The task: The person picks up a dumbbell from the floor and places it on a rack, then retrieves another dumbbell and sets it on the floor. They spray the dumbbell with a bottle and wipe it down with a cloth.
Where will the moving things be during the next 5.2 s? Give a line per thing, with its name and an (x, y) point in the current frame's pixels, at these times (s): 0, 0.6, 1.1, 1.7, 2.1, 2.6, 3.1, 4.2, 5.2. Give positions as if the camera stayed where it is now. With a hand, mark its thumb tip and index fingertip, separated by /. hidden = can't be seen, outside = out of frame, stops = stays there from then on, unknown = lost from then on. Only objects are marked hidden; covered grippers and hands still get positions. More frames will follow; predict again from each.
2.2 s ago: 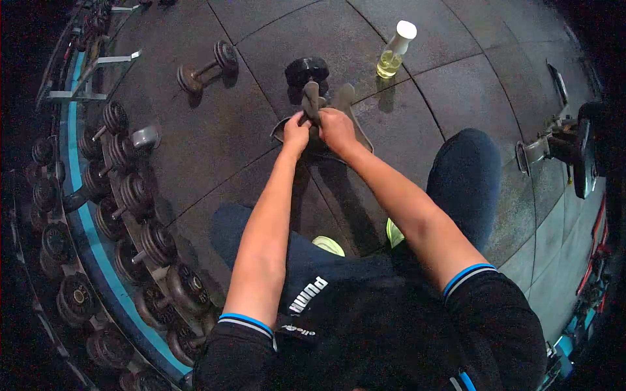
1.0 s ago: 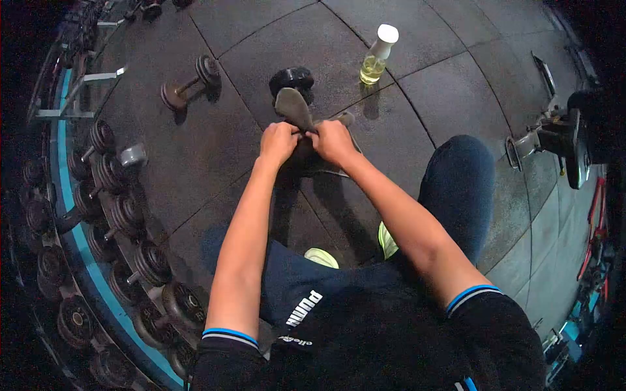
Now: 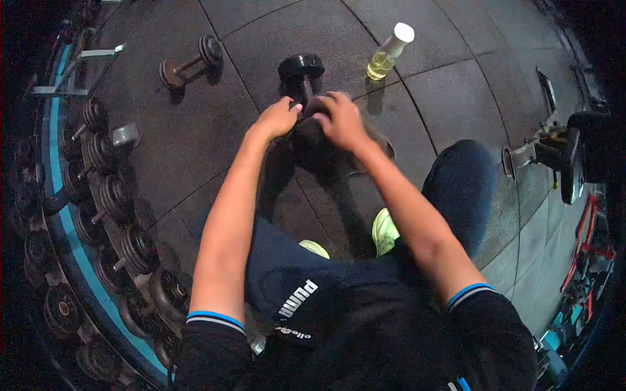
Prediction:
black 8 kg dumbbell: (306, 98) (301, 98) (294, 99) (301, 95) (305, 85) (304, 85) (309, 103) (304, 106) (310, 94)
dark olive cloth: (337, 137) (342, 135) (331, 133) (323, 114) (317, 91) (313, 98) (300, 58) (309, 67) (325, 62)
left hand: (298, 105)/(289, 103) (291, 114)/(300, 121) (278, 120)/(288, 126) (300, 117)/(298, 124) (311, 132)/(306, 128) (325, 128)/(305, 119) (328, 129)/(300, 117) (327, 129)/(303, 119) (332, 127)/(310, 118)
right hand: (314, 118)/(324, 97) (312, 115)/(324, 106) (287, 121)/(311, 112) (346, 75)/(349, 79) (291, 95)/(314, 74) (309, 95)/(314, 96) (302, 73)/(308, 58) (284, 79)/(277, 70) (330, 52)/(324, 67)

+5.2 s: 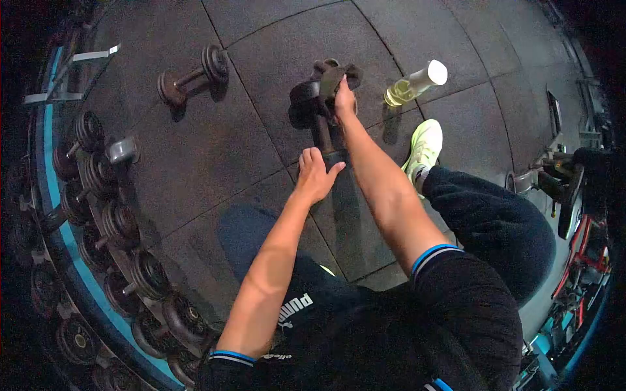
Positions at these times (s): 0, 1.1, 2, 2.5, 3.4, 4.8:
black 8 kg dumbbell: (319, 127) (307, 135) (318, 125) (316, 127) (311, 129) (310, 119)
dark olive cloth: (335, 83) (305, 83) (344, 101) (380, 139) (340, 82) (350, 91)
left hand: (341, 165)/(318, 153) (333, 173)/(318, 150) (334, 167)/(313, 155) (332, 162)/(310, 152) (335, 147)/(331, 128) (321, 136)/(304, 124)
right hand: (341, 74)/(333, 87) (290, 116)/(287, 99) (335, 131)/(337, 125) (375, 117)/(376, 114) (304, 106)/(298, 84) (332, 84)/(336, 94)

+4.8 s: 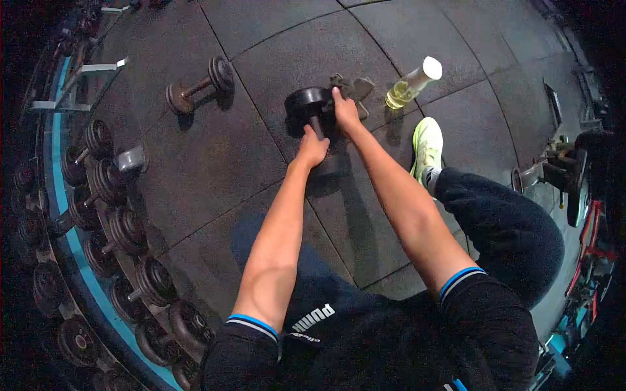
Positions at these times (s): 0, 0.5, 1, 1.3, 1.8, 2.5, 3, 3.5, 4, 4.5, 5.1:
black 8 kg dumbbell: (315, 123) (317, 144) (298, 131) (322, 127) (321, 123) (320, 119) (315, 117) stops
dark olive cloth: (352, 95) (341, 103) (332, 85) (360, 98) (373, 120) (425, 145) (419, 149) stops
white-capped spray bottle of yellow liquid: (413, 84) (413, 84) (413, 84) (413, 84) (413, 84) (413, 84) (417, 84) (419, 135) (395, 146) (389, 136) (400, 86)
left hand: (327, 140)/(309, 130) (329, 163)/(312, 156) unknown
right hand: (334, 88)/(339, 99) (328, 94)/(317, 108) (316, 95)/(319, 85) (346, 94)/(339, 101) (355, 106)/(388, 117) (419, 130)/(433, 96) (414, 69)/(424, 61) (416, 118)/(404, 94) (382, 138)/(376, 126) (373, 128)/(370, 111) (393, 74)/(408, 50)

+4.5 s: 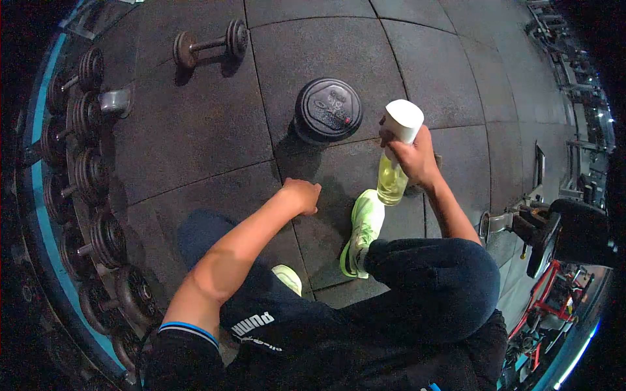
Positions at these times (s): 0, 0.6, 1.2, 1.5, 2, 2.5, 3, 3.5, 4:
black 8 kg dumbbell: (329, 111) (329, 111) (329, 111) (329, 111) (329, 111) (329, 111) (329, 111) (329, 111) (317, 119)
dark olive cloth: (410, 171) (410, 171) (411, 171) (414, 173) (390, 173) (399, 172) (377, 158) (385, 128) (322, 103)
white-capped spray bottle of yellow liquid: (398, 152) (415, 108) stops
left hand: (315, 212)/(312, 191) (310, 198)/(305, 182) (321, 192)/(320, 174) (353, 199)/(353, 181) (365, 179)/(375, 149) (357, 189)/(353, 168) (393, 187)/(372, 147) (309, 136)/(330, 126) (273, 84)/(312, 84)
right hand: (385, 140)/(385, 123) (412, 96)/(432, 79) (415, 171)/(428, 155) (414, 183)/(422, 173) (402, 197)/(405, 162) (441, 173)/(438, 145) (396, 168)/(392, 146) (402, 114)/(447, 72) (322, 141)/(313, 100)

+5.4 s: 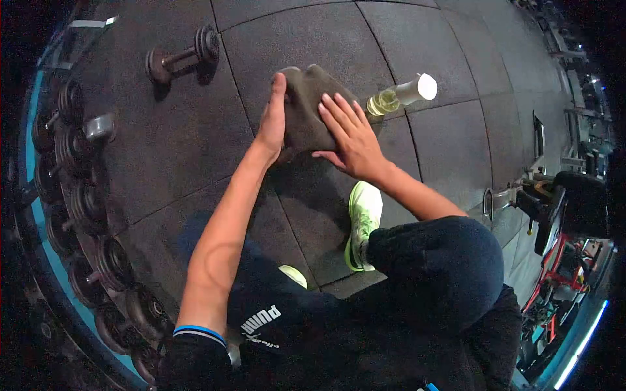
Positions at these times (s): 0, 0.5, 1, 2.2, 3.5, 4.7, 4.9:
black 8 kg dumbbell: (305, 119) (302, 106) hidden hidden (303, 129) (302, 129) (319, 123)
dark olive cloth: (313, 109) (319, 113) (291, 112) (294, 110) (304, 92) (339, 116) (356, 114)
left hand: (274, 74)/(304, 79) (278, 81)/(295, 77) (296, 97)/(286, 73) (296, 99)/(295, 81) (292, 100)/(285, 88) (257, 60)/(293, 66) (300, 74)/(296, 76)
right hand: (315, 156)/(322, 105) (344, 154)/(326, 133) (309, 144)/(305, 66) (302, 148)/(331, 111) (329, 115)/(341, 78) (328, 152)/(320, 127) (362, 152)/(359, 136)

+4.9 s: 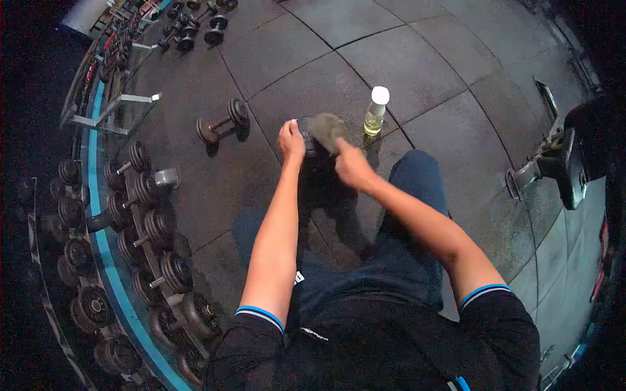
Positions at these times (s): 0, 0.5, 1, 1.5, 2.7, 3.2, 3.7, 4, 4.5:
black 8 kg dumbbell: (313, 147) (306, 137) (310, 143) (311, 136) (316, 136) (296, 124) (297, 124) (291, 124) (296, 126)
dark olive cloth: (330, 132) (306, 110) (307, 117) (309, 107) (323, 110) (295, 95) (292, 98) (294, 113) (283, 102)
left hand: (292, 118)/(293, 120) (291, 120)/(292, 122) (293, 127)/(291, 124) (291, 118)/(291, 122) (290, 135)/(300, 136) (277, 122)/(283, 127) stops
right hand: (341, 156)/(338, 146) (312, 119)/(310, 108) (319, 129)/(316, 110) (325, 121)/(323, 112) (330, 112)/(333, 124) (303, 93)/(309, 102) (301, 113)/(298, 97) (308, 129)/(303, 113) (298, 107)/(293, 95)

